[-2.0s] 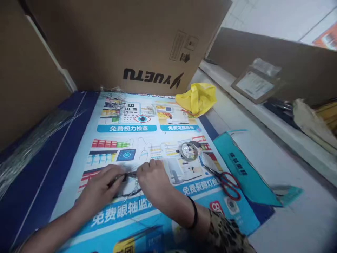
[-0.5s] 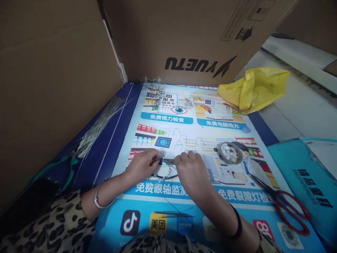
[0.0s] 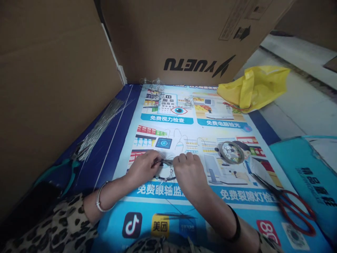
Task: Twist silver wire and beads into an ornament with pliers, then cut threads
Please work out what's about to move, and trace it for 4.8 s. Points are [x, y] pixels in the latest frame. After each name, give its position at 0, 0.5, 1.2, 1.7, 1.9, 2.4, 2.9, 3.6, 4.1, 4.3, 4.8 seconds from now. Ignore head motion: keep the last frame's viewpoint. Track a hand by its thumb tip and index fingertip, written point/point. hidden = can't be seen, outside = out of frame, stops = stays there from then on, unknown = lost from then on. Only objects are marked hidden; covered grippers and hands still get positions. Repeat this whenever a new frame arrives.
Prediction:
small dark needle-nose pliers: [170, 162] [170, 162] [173, 163] [169, 162] [168, 162] [168, 163] [168, 162] [171, 160] [184, 210] [184, 214] [183, 214]
left hand: [156, 161]/[159, 162] [156, 161]/[158, 163] [158, 162]/[159, 163] [158, 160]/[159, 163] [157, 160]/[158, 163] [157, 160]/[157, 163] [157, 160]/[158, 163] [158, 157]/[159, 159] [159, 159]/[160, 156] [155, 154]/[156, 154] [143, 160]/[146, 161]
right hand: [182, 166]/[179, 166] [182, 166]/[180, 165] [186, 166]/[183, 166] [180, 164]/[178, 164] [181, 164]/[178, 164] [183, 166]/[180, 164] [183, 167]/[180, 167] [184, 164]/[181, 164] [186, 215]/[187, 208] [185, 221]/[184, 208] [193, 213]/[185, 213]

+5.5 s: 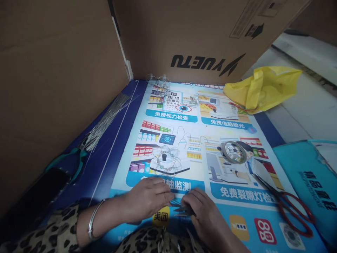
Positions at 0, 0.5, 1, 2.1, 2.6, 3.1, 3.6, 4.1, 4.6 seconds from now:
small dark needle-nose pliers: [185, 209] [183, 202] [196, 146] [190, 133] [189, 133] [194, 130] [195, 131] [191, 135] [189, 138]
short piece of thin silver wire: hidden hidden hidden hidden [184, 139] [182, 132] [182, 125] [180, 128] [180, 130]
left hand: [170, 203]/[175, 198] [164, 201]/[167, 199] [165, 202]/[163, 207] [162, 152]/[165, 152] [185, 136]/[182, 140] [181, 129]/[176, 135] [178, 120]/[177, 128] [180, 118]/[176, 126] [180, 122]/[176, 128]
right hand: [197, 215]/[183, 209] [186, 205]/[184, 207] [195, 150]/[196, 154] [189, 140]/[189, 141] [188, 138]/[187, 136] [185, 135]/[186, 138] [188, 132]/[189, 136] [194, 133]/[195, 132] [192, 133]/[195, 133]

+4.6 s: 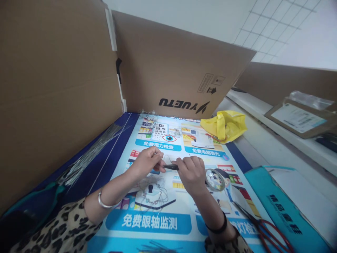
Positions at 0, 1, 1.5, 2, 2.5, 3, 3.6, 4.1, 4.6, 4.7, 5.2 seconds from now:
small dark needle-nose pliers: [173, 167] [172, 167] [172, 168] [172, 168] [172, 167] [171, 166] [172, 169] [169, 171] [167, 173] stops
left hand: [165, 153]/[161, 158] [165, 153]/[161, 158] [164, 155]/[162, 160] [165, 155]/[162, 160] [166, 155]/[162, 160] [163, 155]/[163, 161] [163, 156]/[162, 161] [164, 158]/[158, 164] [166, 161]/[160, 166] stops
right hand: [175, 162]/[178, 162] [175, 163]/[177, 162] [175, 163]/[177, 162] [176, 163]/[176, 161] [176, 163]/[175, 162] [177, 167]/[174, 167] [173, 170]/[172, 173] [174, 165]/[172, 162] [172, 168]/[170, 164] stops

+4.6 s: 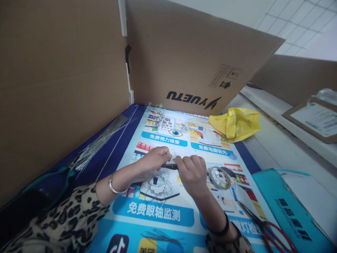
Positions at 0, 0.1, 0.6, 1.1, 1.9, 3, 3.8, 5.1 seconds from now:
small dark needle-nose pliers: [173, 167] [173, 167] [173, 167] [173, 166] [172, 169] [177, 173] [177, 170] [171, 172]
left hand: [173, 155]/[167, 160] [173, 155]/[167, 160] [173, 155]/[166, 160] [172, 154]/[166, 160] [170, 159]/[166, 161] [170, 158]/[165, 161] [167, 161]/[165, 164] [158, 186]/[154, 190]
right hand: [178, 162]/[177, 158] [178, 162]/[177, 158] [177, 162]/[176, 160] [177, 162]/[176, 160] [176, 171]/[176, 174] [175, 175]/[179, 179] [174, 171]/[178, 178] [178, 172]/[175, 172]

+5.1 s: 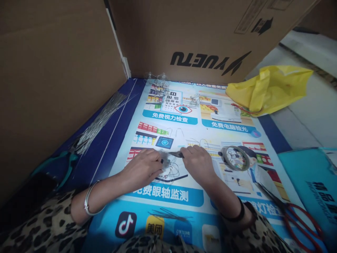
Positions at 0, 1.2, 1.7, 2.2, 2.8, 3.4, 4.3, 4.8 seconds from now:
small dark needle-nose pliers: [178, 154] [177, 154] [177, 154] [179, 152] [177, 151] [174, 150] stops
left hand: [163, 170]/[159, 173] [158, 159]/[159, 161] [158, 154]/[161, 155] [162, 157]/[163, 159] [163, 151]/[165, 152] [161, 149]/[163, 151] [159, 144]/[160, 151] [159, 146]/[159, 152]
right hand: [186, 153]/[182, 153] [186, 154]/[182, 154] [186, 153]/[182, 154] [187, 153]/[183, 153] [185, 150]/[182, 151] [181, 147]/[180, 148] [177, 145]/[177, 144] [178, 145]/[177, 147]

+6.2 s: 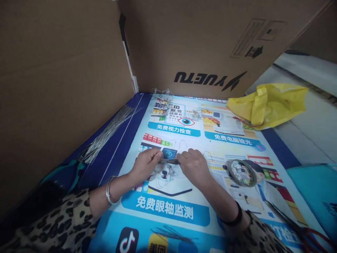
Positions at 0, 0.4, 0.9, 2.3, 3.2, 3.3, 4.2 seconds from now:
left hand: [161, 153]/[161, 161] [161, 156]/[162, 163] [163, 161]/[167, 161] [161, 159]/[165, 162] [161, 159]/[165, 162] [161, 158]/[165, 162] [162, 163]/[167, 164]

